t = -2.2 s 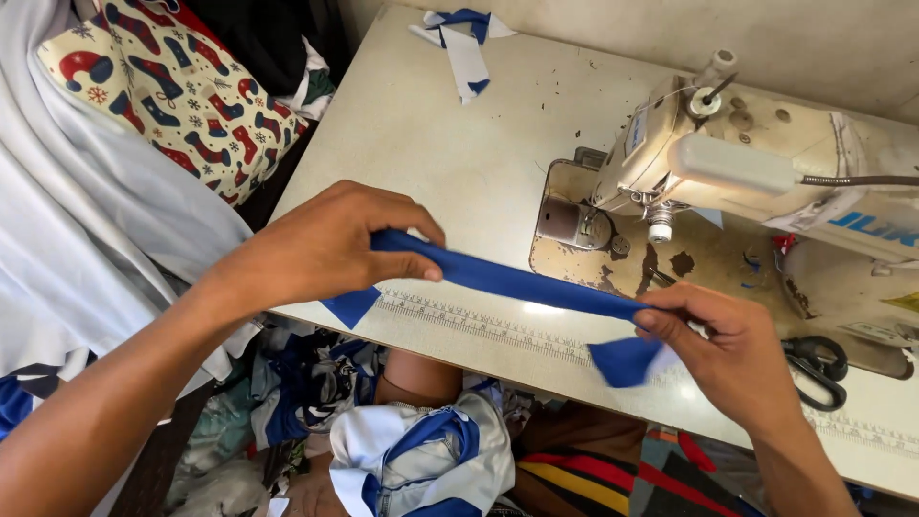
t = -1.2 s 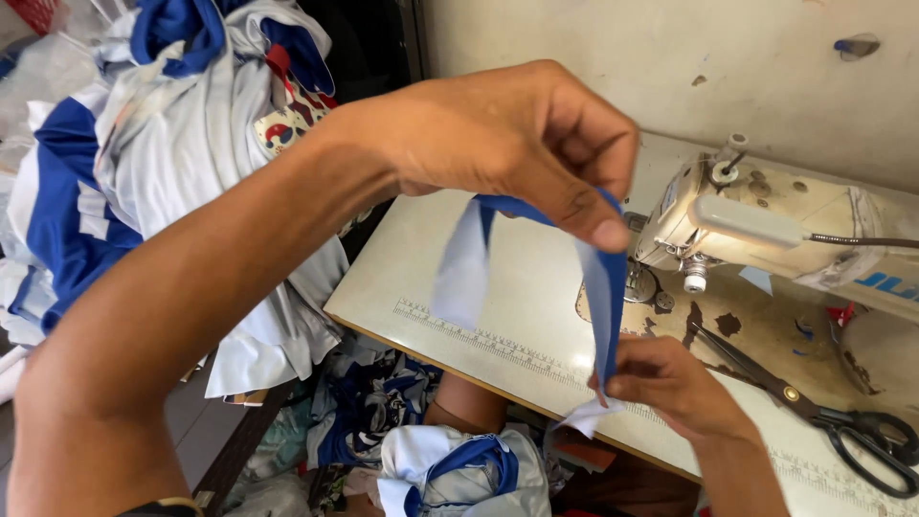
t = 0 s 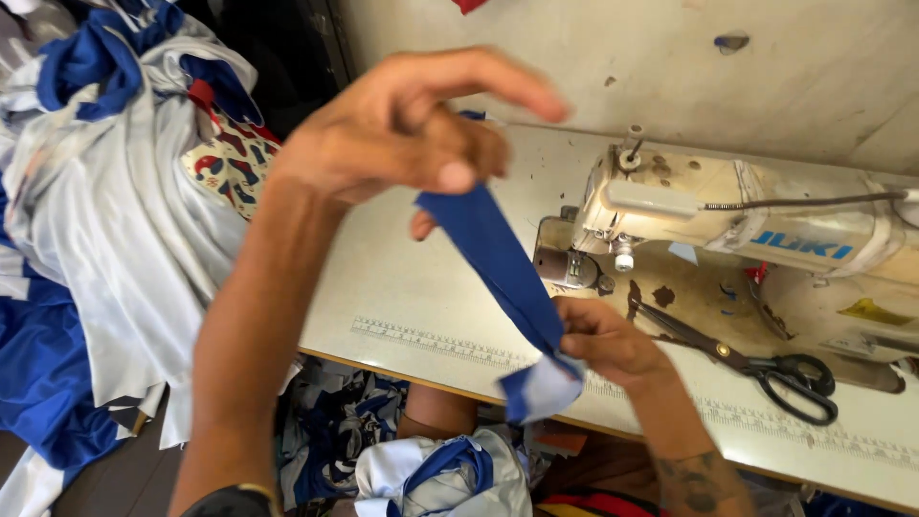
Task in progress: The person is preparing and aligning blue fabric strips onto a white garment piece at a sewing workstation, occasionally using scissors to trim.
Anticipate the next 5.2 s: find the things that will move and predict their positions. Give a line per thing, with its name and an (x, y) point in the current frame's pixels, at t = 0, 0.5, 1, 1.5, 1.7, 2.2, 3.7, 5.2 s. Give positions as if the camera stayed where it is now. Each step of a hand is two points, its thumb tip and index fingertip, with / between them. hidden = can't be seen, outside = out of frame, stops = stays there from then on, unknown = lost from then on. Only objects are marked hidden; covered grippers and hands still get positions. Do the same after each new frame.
blue fabric strip with white backing: (500, 266) (536, 335) (533, 345) (498, 333) (503, 335) (524, 343) (488, 287) (517, 209)
left hand: (465, 181)/(559, 108) (453, 335)/(453, 335) (448, 341)/(452, 330) (416, 326)/(422, 323) (471, 344)/(489, 312) (481, 334)/(482, 344) (427, 280)/(422, 274) (411, 246)/(423, 201)
right hand: (563, 348)/(554, 342) (631, 370)/(624, 359) (683, 425)/(659, 377) (563, 377)/(565, 363) (558, 358)/(556, 354) (592, 369)/(583, 360) (550, 307)/(550, 297) (689, 185)/(677, 181)

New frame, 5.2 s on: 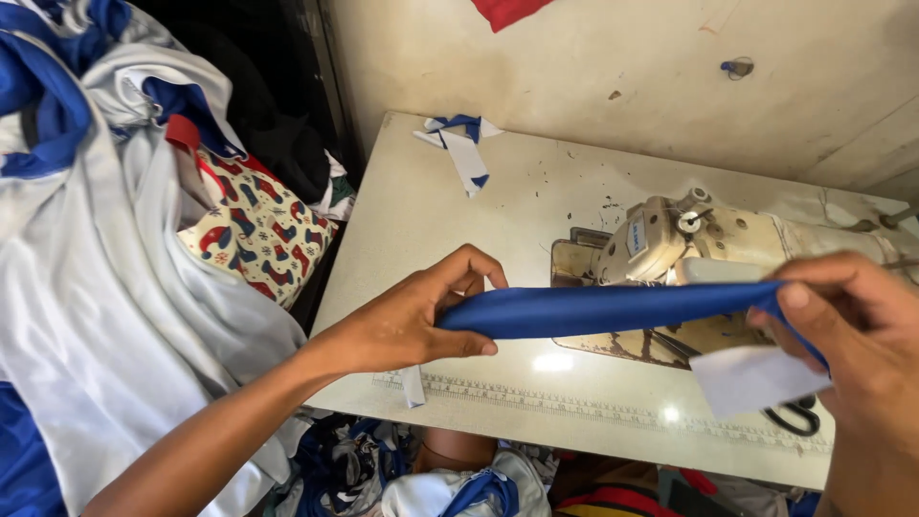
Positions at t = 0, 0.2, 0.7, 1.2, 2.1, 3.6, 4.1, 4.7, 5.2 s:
blue fabric strip with white backing: (610, 306) (584, 339) (553, 369) (544, 360) (558, 353) (602, 300) (611, 295) (592, 307) (603, 318)
left hand: (497, 348)/(504, 294) (470, 317)/(471, 312) (502, 283)/(490, 264) (542, 274)/(535, 265) (603, 279)/(640, 270) (665, 209)/(717, 193) (715, 233)/(739, 225) (713, 224)/(725, 218) (695, 250)/(718, 242)
right hand: (792, 295)/(772, 283) (738, 383)/(729, 373) (662, 483)/(627, 485) (523, 472)/(521, 467) (498, 414)/(490, 404) (551, 362)/(551, 363) (552, 350)/(548, 360) (546, 366)/(541, 365) (550, 379)/(548, 395)

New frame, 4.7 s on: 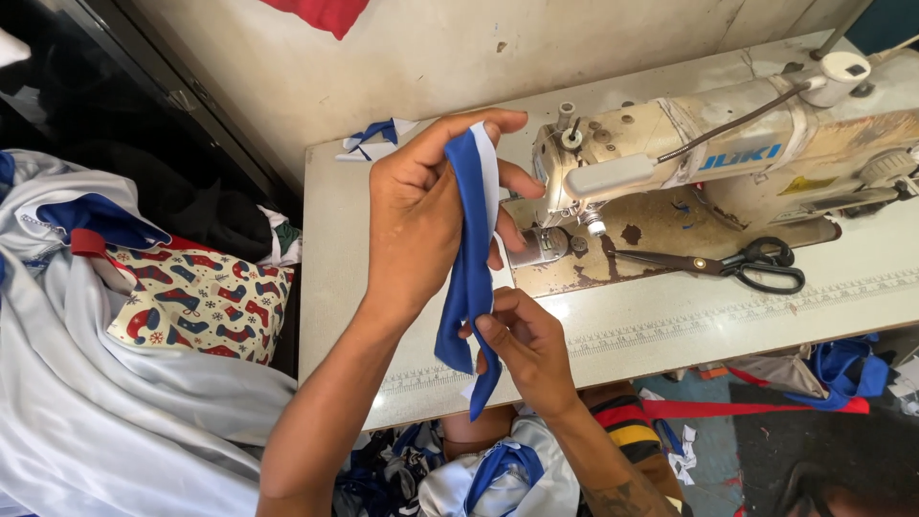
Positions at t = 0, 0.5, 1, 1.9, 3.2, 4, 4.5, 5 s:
blue fabric strip with white backing: (474, 251) (481, 257) (475, 257) (450, 263) (520, 302) (551, 298) stops
left hand: (490, 135)/(523, 124) (492, 164)/(523, 148) (499, 161)/(533, 157) (384, 189)/(367, 179) (423, 284)/(434, 254) (473, 286)/(472, 258) (495, 303)/(475, 270) (474, 294)/(466, 274)
right hand: (480, 321)/(480, 322) (478, 331)/(489, 346) (473, 330)/(480, 342) (521, 319)/(518, 317) (587, 313)/(578, 304) (630, 305)/(622, 292) (637, 296)/(627, 289) (630, 302)/(617, 291)

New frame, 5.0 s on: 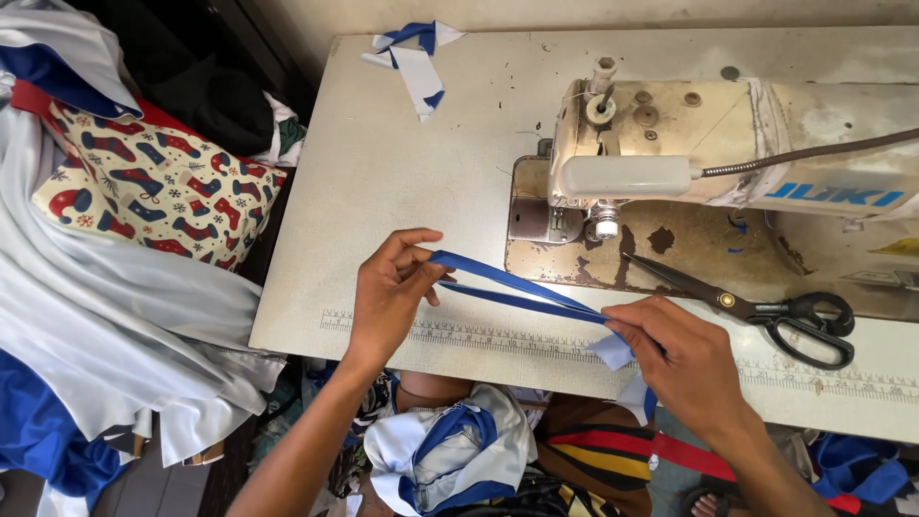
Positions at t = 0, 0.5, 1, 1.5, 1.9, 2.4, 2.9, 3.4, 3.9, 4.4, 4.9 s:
blue fabric strip with white backing: (517, 292) (534, 289) (559, 301) (532, 329) (521, 347) (504, 345) (500, 336) (518, 327) (493, 324) (483, 321) (478, 319)
left hand: (441, 264)/(440, 239) (429, 304)/(451, 291) (454, 307)/(478, 308) (433, 367)/(440, 369) (413, 361)/(424, 360) (389, 340)/(388, 346) (379, 331)/(386, 332) (435, 346)/(429, 342) (425, 328)/(414, 328) (412, 327)/(413, 326) (406, 314)/(409, 319)
right hand: (612, 329)/(602, 311) (635, 292)/(629, 277) (672, 300)/(655, 289) (641, 325)/(630, 323) (623, 362)/(609, 365) (610, 376)/(594, 369) (604, 365)/(606, 360) (609, 323)/(611, 321) (562, 329)/(562, 323) (557, 330)/(555, 324) (556, 332)/(552, 325)

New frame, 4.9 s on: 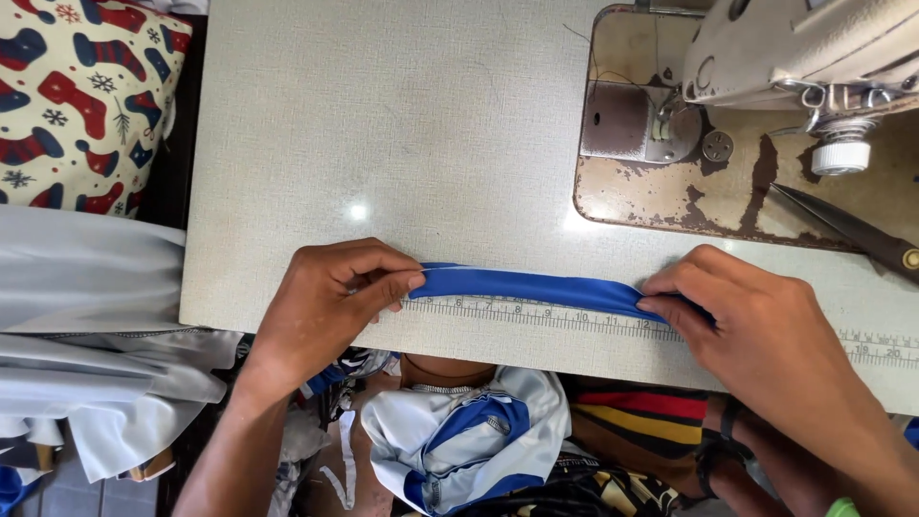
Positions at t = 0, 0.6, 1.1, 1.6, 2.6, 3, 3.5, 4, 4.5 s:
blue fabric strip with white backing: (531, 287) (533, 289) (525, 295) (534, 292) (569, 285) (566, 282) (556, 286) stops
left hand: (419, 281)/(424, 287) (416, 283)/(425, 289) (414, 294)/(418, 277) (397, 290)/(422, 287) (407, 303)/(412, 294) (404, 302)/(413, 295) stops
right hand: (648, 306)/(642, 294) (646, 305)/(646, 293) (640, 304)/(641, 292) (634, 302)/(634, 296) (777, 248)/(760, 259) (803, 289)/(761, 255) (651, 313)/(659, 314) (674, 304)/(678, 290) (702, 278)/(683, 274)

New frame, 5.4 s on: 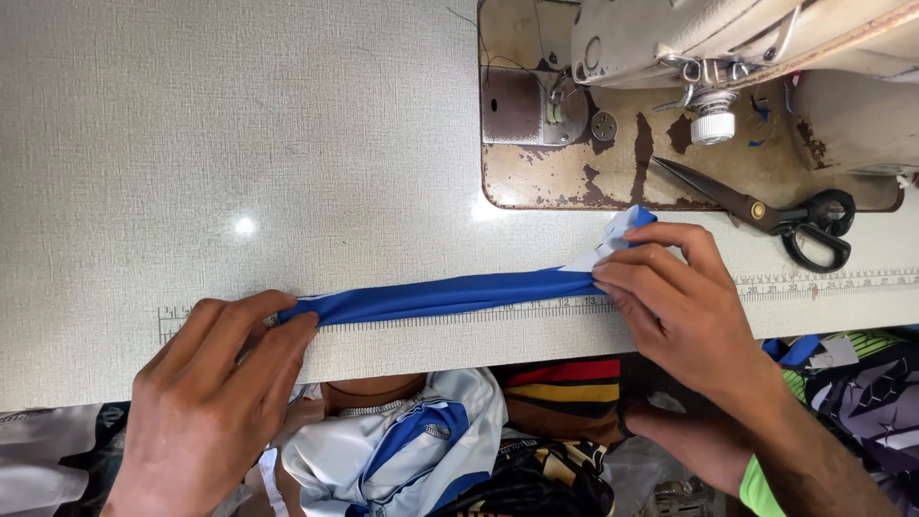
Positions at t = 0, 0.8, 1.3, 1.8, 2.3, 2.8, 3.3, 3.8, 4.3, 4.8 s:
blue fabric strip with white backing: (459, 293) (467, 294) (462, 295) (437, 282) (430, 285) (391, 278) (380, 283) (369, 291) (365, 285) (348, 286)
left hand: (301, 327)/(309, 320) (294, 329)/(306, 324) (303, 331)/(310, 318) (284, 325)/(278, 303) (283, 309)/(246, 312) (216, 299)/(198, 283) (202, 291)/(192, 282) (176, 286)/(171, 269) (162, 285)/(169, 256) (160, 293)/(164, 256)
right hand: (596, 288)/(599, 278) (624, 304)/(623, 276) (549, 317)/(558, 291) (524, 285)/(529, 276) (533, 282)/(525, 276) (490, 279)/(487, 270) (492, 279)/(481, 273) (491, 288)/(464, 286) (482, 288)/(461, 279) (471, 294)/(456, 281)

